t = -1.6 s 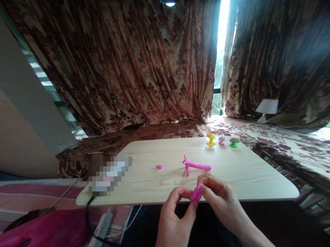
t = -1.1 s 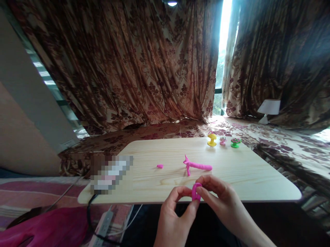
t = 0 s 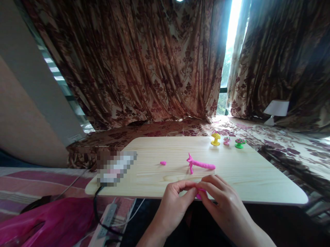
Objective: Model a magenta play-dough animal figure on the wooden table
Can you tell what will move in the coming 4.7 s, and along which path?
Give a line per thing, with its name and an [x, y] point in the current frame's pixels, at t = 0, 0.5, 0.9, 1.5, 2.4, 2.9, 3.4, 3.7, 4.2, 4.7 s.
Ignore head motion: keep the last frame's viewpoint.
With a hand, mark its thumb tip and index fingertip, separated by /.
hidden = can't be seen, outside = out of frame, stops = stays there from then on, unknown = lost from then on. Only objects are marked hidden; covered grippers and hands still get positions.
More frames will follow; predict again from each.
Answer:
short magenta play-dough roll: [200, 195] [205, 197] [211, 177] [214, 184] [203, 196] [200, 198] [205, 199] [205, 201] [234, 172] [231, 178]
short magenta play-dough roll: hidden [198, 197] [185, 179] [181, 176] stops
left hand: [199, 188]/[203, 183] [196, 188]/[198, 191] [181, 176]/[183, 172] [179, 179]/[181, 172] [199, 195]/[201, 190] [202, 199]/[205, 194] [204, 199]/[208, 207] [202, 197]/[209, 207] [198, 191]/[202, 190] [204, 196]/[207, 195]
right hand: [203, 191]/[197, 192] [203, 183]/[203, 187] [215, 176]/[212, 170] [218, 185]/[217, 183] [209, 205]/[201, 191] [209, 202]/[206, 202] [210, 204]/[205, 197] [209, 201]/[206, 207] [236, 172]/[232, 175] [234, 174]/[231, 178]

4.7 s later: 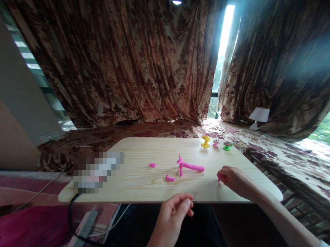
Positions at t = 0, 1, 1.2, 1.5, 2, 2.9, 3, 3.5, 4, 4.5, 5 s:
short magenta play-dough roll: [219, 180] [194, 200] [189, 195] [188, 196] [189, 203] [191, 217] [188, 210] [189, 192] [191, 188] [191, 189] [190, 194]
left hand: [192, 198]/[195, 197] [194, 201]/[193, 194] [188, 196]/[190, 194] [188, 196]/[196, 195] [169, 186]/[193, 182] [192, 201]/[199, 203] [189, 198]/[193, 196] [188, 191]/[192, 182] [181, 191]/[182, 183] [180, 192]/[182, 183] [187, 201]/[187, 195]
right hand: [221, 176]/[219, 180] [200, 202]/[196, 204] [197, 201]/[192, 197] [194, 200]/[184, 180] [179, 225]/[175, 189] [205, 204]/[189, 192] [202, 200]/[191, 187] [192, 197]/[188, 195] [193, 187]/[191, 188] [193, 188]/[190, 189] [192, 196]/[190, 191]

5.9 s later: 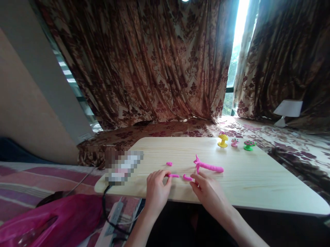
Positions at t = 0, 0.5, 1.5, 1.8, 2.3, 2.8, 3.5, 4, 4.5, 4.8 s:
short magenta play-dough roll: [188, 178] [194, 188] [199, 193] [201, 193] [218, 187] [214, 187] [212, 186] [210, 190] [216, 187] [213, 188]
left hand: [170, 177]/[173, 175] [179, 187]/[185, 175] [194, 196]/[198, 191] [195, 195]/[199, 194] [190, 194]/[193, 188] [190, 195]/[194, 191] [199, 200]/[202, 189] [203, 192]/[207, 190] [209, 191]/[216, 186] [201, 193]/[207, 185]
right hand: [194, 182]/[191, 181] [198, 190]/[195, 192] [205, 196]/[200, 197] [205, 197]/[198, 192] [220, 185]/[215, 188] [218, 185]/[216, 192] [211, 189]/[210, 187] [213, 193]/[210, 193] [223, 190]/[214, 183] [221, 196]/[211, 187]

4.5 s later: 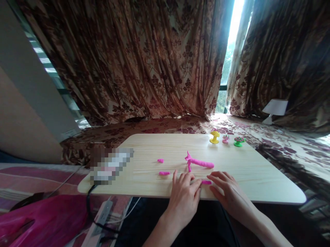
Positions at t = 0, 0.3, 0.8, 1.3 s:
left hand: [199, 187]/[206, 181] [191, 188]/[197, 180] [179, 187]/[183, 180] [178, 188]/[182, 182]
right hand: [212, 185]/[204, 178] [211, 191]/[201, 182] [205, 198]/[197, 184] [201, 200]/[194, 185]

